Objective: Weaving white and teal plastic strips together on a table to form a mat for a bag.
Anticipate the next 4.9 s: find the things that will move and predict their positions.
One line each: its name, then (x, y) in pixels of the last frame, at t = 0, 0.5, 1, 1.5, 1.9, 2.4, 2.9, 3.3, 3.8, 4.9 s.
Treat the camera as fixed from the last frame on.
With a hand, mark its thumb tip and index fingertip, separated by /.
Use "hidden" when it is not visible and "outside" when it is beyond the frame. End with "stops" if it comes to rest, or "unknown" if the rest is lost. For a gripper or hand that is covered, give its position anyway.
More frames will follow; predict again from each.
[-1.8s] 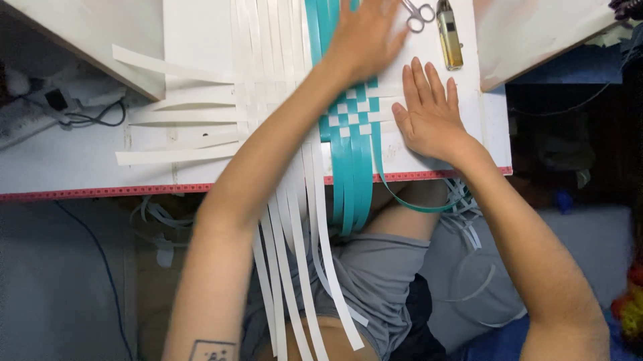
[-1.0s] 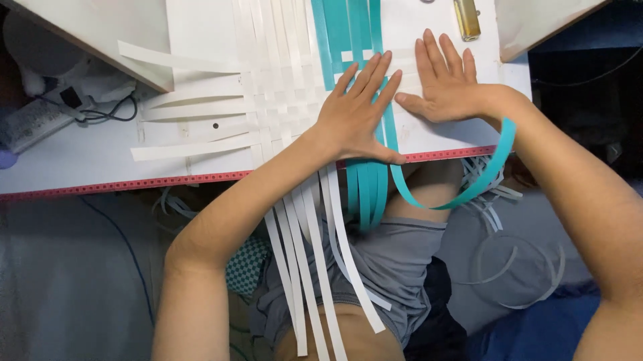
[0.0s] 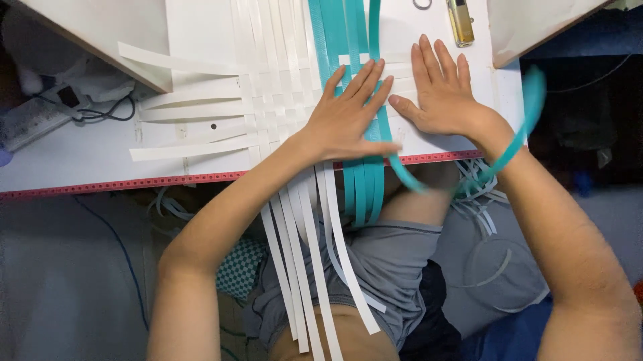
teal plastic strip: (386, 132) (384, 125) (385, 130) (388, 150) (390, 156) (409, 140) (406, 126) (407, 113) (404, 104) (393, 95)
left hand: (399, 145)/(393, 73) (342, 157)/(354, 135) (364, 135)/(386, 120) (356, 139)/(390, 122) (356, 140)/(390, 123) (358, 140)/(390, 125) (355, 140)/(385, 124) (363, 56)/(363, 44) (402, 11)/(397, 12) (387, 54)/(396, 19)
right hand: (391, 97)/(414, 44) (391, 96)/(414, 45) (389, 98)/(414, 45) (398, 150)/(384, 124) (389, 180)/(406, 161) (421, 182)/(419, 152) (416, 190)/(408, 159) (412, 194)/(411, 162) (409, 195)/(407, 170) (409, 183)/(409, 159)

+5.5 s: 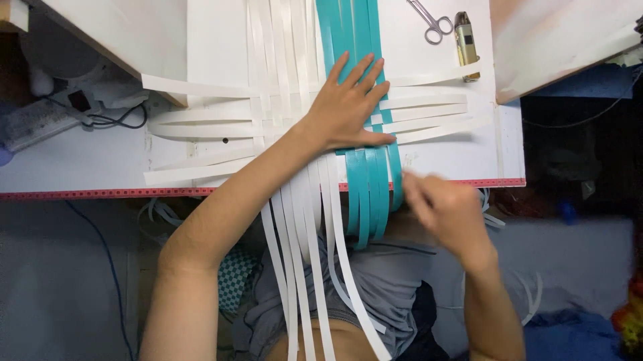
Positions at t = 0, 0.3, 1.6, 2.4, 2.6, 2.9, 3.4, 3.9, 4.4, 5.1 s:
white plastic strip: (306, 90) (306, 90) (306, 90) (302, 80) (300, 78) (297, 79) (295, 83) stops
left hand: (395, 142)/(385, 87) (396, 152)/(384, 85) (367, 118)/(368, 83) (366, 116)/(380, 95) (364, 115)/(379, 95) (365, 115)/(380, 96) (364, 117)/(374, 101) (366, 114)/(380, 94) stops
right hand: (408, 182)/(408, 179) (397, 95)/(399, 65) (398, 93)/(406, 57) (412, 53)/(403, 61) (408, 50)/(400, 57) (417, 40)/(405, 52) (368, 66)/(384, 47) (379, 60)/(394, 58) (433, 55)/(418, 57) (414, 21)/(418, 33)

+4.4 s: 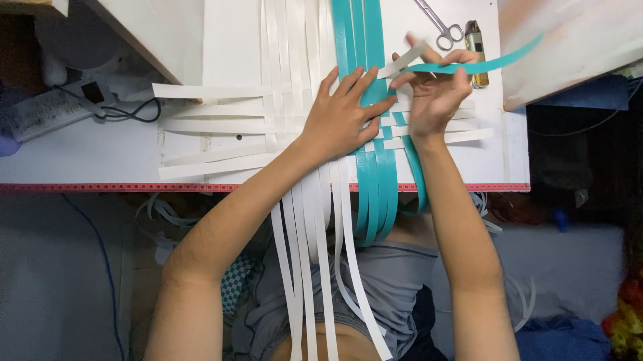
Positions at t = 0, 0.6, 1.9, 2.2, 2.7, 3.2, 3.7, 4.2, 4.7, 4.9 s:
white plastic strip: (313, 86) (314, 86) (315, 85) (316, 85) (321, 86) (324, 89) (322, 94) (322, 93) (324, 96) (325, 100)
left hand: (381, 119)/(396, 99) (380, 118)/(397, 100) (378, 117)/(388, 100) (376, 110)/(365, 77) (370, 98)/(344, 79) (364, 101)/(361, 82) (363, 94)/(352, 103) (313, 116)/(312, 96) (296, 134)/(277, 99) (295, 134)/(285, 100)
right hand: (454, 65)/(439, 66) (437, 31)/(438, 43) (458, 48)/(452, 34) (384, 101)/(387, 73) (387, 97)/(388, 81) (386, 101)/(384, 84) (387, 95)/(386, 88) (384, 96)/(386, 94) (375, 101)/(378, 89) (377, 100)/(378, 101)

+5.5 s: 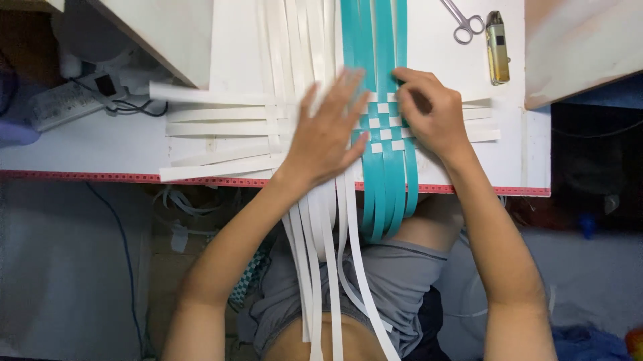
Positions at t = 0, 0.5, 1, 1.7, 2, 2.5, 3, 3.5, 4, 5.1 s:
teal plastic strip: (405, 120) (406, 119) (405, 119) (406, 119) (405, 121) (412, 116) (418, 114) (407, 118) (404, 121) (403, 122)
left hand: (366, 131)/(366, 97) (387, 148)/(386, 103) (392, 153)/(392, 99) (392, 156)/(387, 97) (393, 157)/(383, 94) (393, 157)/(390, 89) (391, 154)/(385, 91) (391, 155)/(378, 91) (392, 158)/(378, 93) (340, 124)/(330, 97)
right hand: (403, 92)/(397, 93) (410, 93)/(399, 77) (413, 104)/(410, 64) (413, 99)/(414, 100) (397, 99)/(407, 94) (416, 88)/(427, 78) (426, 112)/(413, 73) (424, 125)/(399, 79) (402, 116)/(394, 99) (398, 117)/(400, 95)

